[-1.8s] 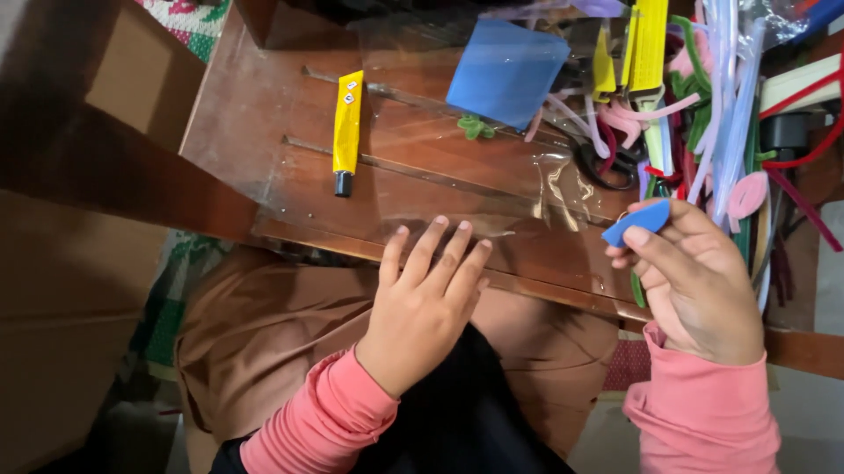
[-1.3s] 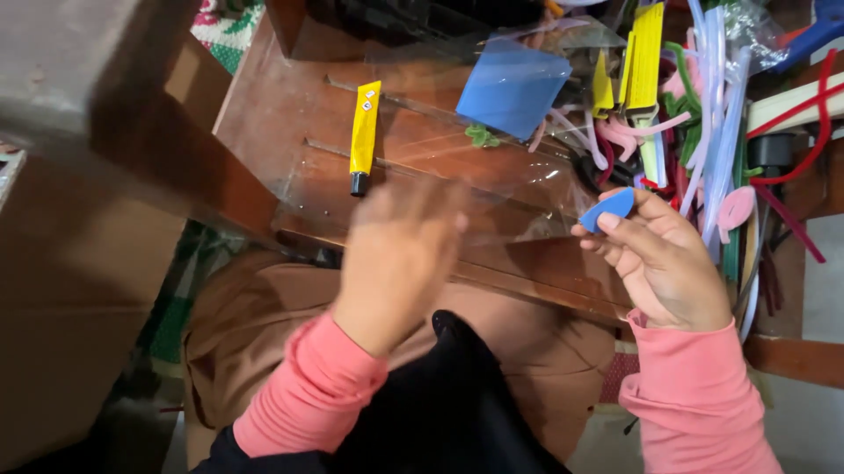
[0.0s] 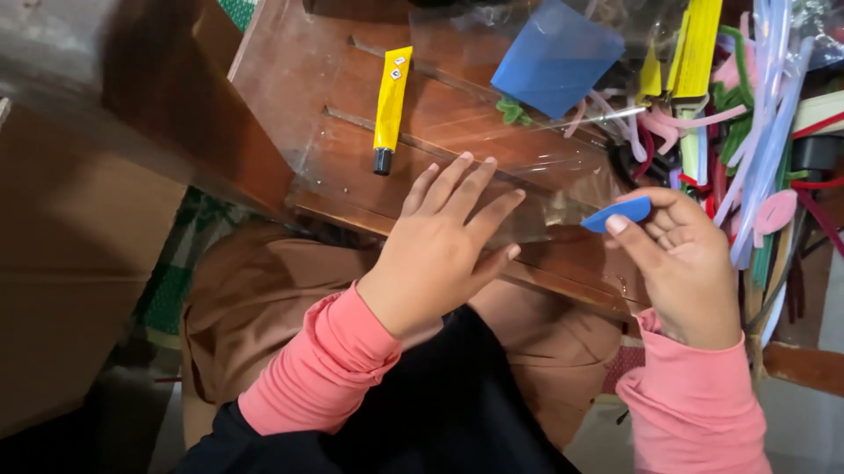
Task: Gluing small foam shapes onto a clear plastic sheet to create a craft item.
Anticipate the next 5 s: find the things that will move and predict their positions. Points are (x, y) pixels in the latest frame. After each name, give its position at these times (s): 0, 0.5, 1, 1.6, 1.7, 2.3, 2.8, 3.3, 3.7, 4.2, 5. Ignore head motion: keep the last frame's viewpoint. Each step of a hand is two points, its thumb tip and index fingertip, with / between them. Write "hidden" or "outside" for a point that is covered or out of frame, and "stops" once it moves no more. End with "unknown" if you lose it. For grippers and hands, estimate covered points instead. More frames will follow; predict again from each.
small blue leaf-shaped foam piece: (616, 215) (681, 206) (695, 204) (642, 196) (658, 187) (603, 187) (612, 195) (587, 197) (578, 198) (566, 206) (565, 212)
clear plastic sheet: (527, 165) (525, 166) (519, 162) (529, 161) (534, 142) (550, 149) (557, 140) (545, 134) (537, 136) stops
left hand: (509, 249)/(515, 188) (449, 134)/(416, 57) (438, 143)/(470, 107) (484, 190)/(476, 123) (494, 171)/(475, 110) (466, 133)/(496, 89) (519, 181)/(519, 166) (516, 217)/(531, 179) (516, 226)/(533, 180) stops
right hand: (617, 227)/(625, 202) (683, 221)/(690, 196) (692, 218)/(701, 197) (643, 213)/(652, 183) (654, 203)/(666, 174) (606, 201)/(608, 171) (615, 207)/(614, 181) (585, 207)/(589, 177) (583, 212)/(579, 186) (575, 220)/(568, 192) (577, 224)/(568, 196)

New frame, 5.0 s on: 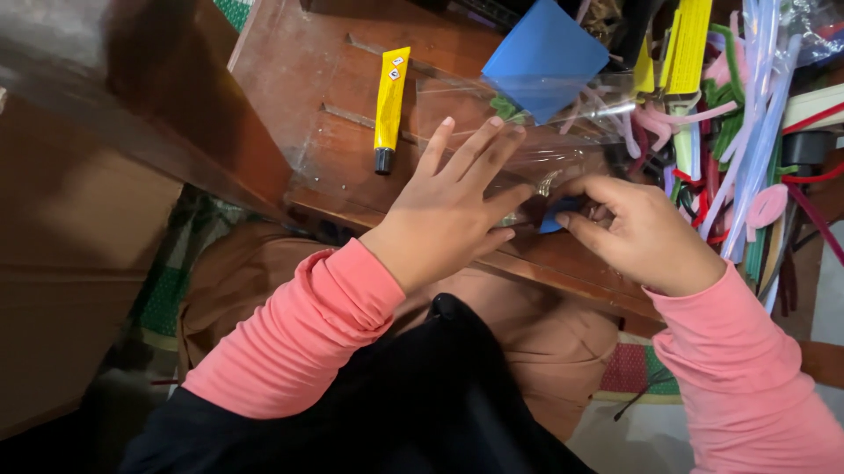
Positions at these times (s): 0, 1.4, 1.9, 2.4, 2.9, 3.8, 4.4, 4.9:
small blue leaf-shaped foam piece: (558, 215) (568, 211) (584, 208) (641, 238) (622, 255) (614, 206) (581, 203) (596, 203)
clear plastic sheet: (527, 142) (533, 147) (531, 145) (545, 154) (546, 153) (536, 154) stops
right hand: (570, 226)/(561, 198) (578, 223)/(571, 196) (593, 220)/(584, 198) (644, 247)/(637, 229) (628, 264)/(621, 248) (616, 221)/(608, 198) (590, 213)/(584, 190) (602, 212)/(595, 192)

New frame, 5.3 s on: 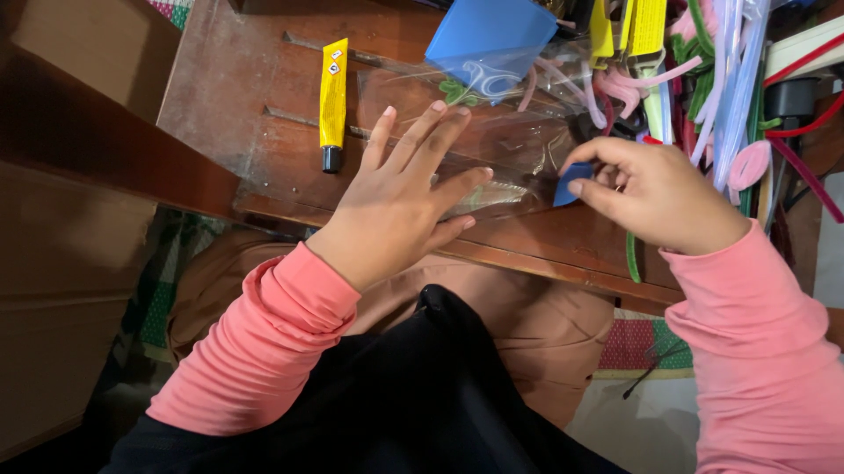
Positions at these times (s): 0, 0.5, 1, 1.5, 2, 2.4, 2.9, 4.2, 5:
small blue leaf-shaped foam piece: (571, 183) (601, 196) (591, 228) (609, 224) (575, 176) (563, 182) (564, 184) (599, 226) (612, 215)
right hand: (579, 190)/(571, 171) (606, 210)/(595, 187) (596, 239)/(585, 224) (613, 233)/(600, 220) (584, 186)/(574, 166) (572, 190)/(562, 174) (573, 191)/(564, 173) (605, 237)/(596, 215) (613, 226)/(603, 211)

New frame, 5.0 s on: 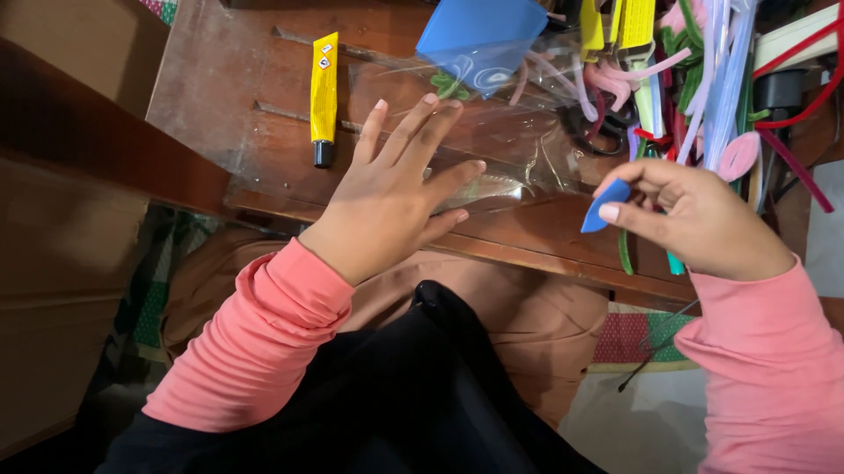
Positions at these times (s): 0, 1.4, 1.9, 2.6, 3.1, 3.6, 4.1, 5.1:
small blue leaf-shaped foam piece: (605, 205) (560, 175) (581, 177) (592, 216) (600, 231) (593, 236) (591, 234) (618, 231)
right hand: (606, 215)/(596, 201) (566, 180)/(560, 162) (591, 189)/(583, 168) (592, 228)/(586, 204) (602, 242)/(604, 219) (596, 246)/(599, 223) (593, 245)/(592, 223) (621, 241)/(631, 220)

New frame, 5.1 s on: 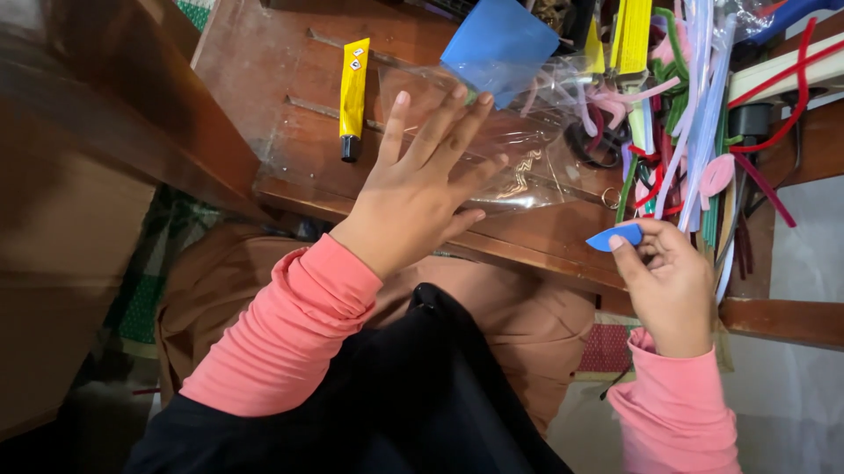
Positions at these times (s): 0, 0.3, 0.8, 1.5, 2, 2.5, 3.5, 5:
small blue leaf-shaped foam piece: (615, 237) (614, 241) (617, 245) (629, 197) (563, 186) (527, 175) (443, 176) (437, 185)
clear plastic sheet: (498, 134) (499, 135) (502, 138) (508, 140) (495, 161) (462, 159) (458, 129) (461, 122)
left hand: (480, 215)/(497, 154) (480, 216)/(497, 154) (481, 217)/(498, 156) (489, 201)/(500, 158) (479, 184)/(494, 169) (413, 195)/(425, 173) (399, 220)/(427, 145) (398, 223)/(427, 145)
right hand: (618, 246)/(626, 228) (616, 249)/(621, 234) (620, 254)/(622, 234) (629, 208)/(626, 191) (571, 194)/(566, 169) (534, 182)/(528, 163) (456, 182)/(445, 159) (448, 192)/(441, 171)

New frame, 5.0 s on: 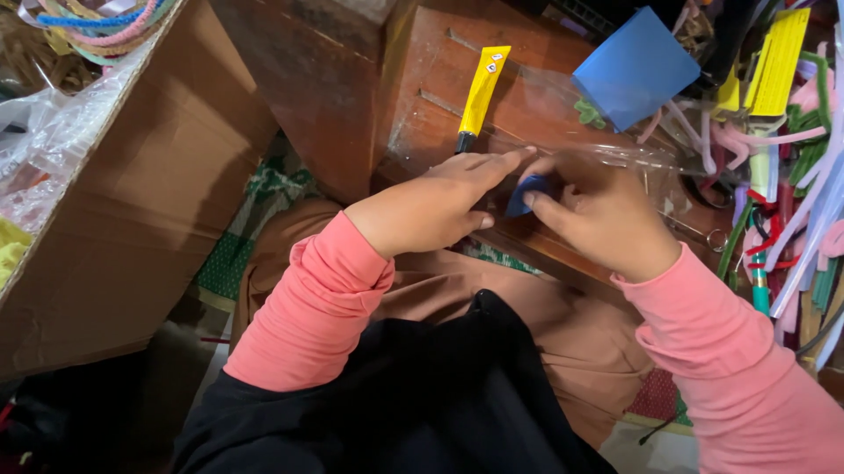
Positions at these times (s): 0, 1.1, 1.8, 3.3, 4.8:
small blue leaf-shaped foam piece: (526, 195) (522, 198) (535, 201) (694, 270) (674, 231)
clear plastic sheet: (567, 138) (566, 139) (564, 146) (579, 168) (563, 169)
left hand: (480, 225)/(528, 155) (492, 223)/(527, 152) (488, 222)/(530, 158) (461, 223)/(541, 144) (456, 218)/(539, 147)
right hand: (536, 204)/(532, 182) (536, 209)/(531, 179) (546, 209)/(540, 180) (696, 279)/(706, 259) (677, 239)/(672, 218)

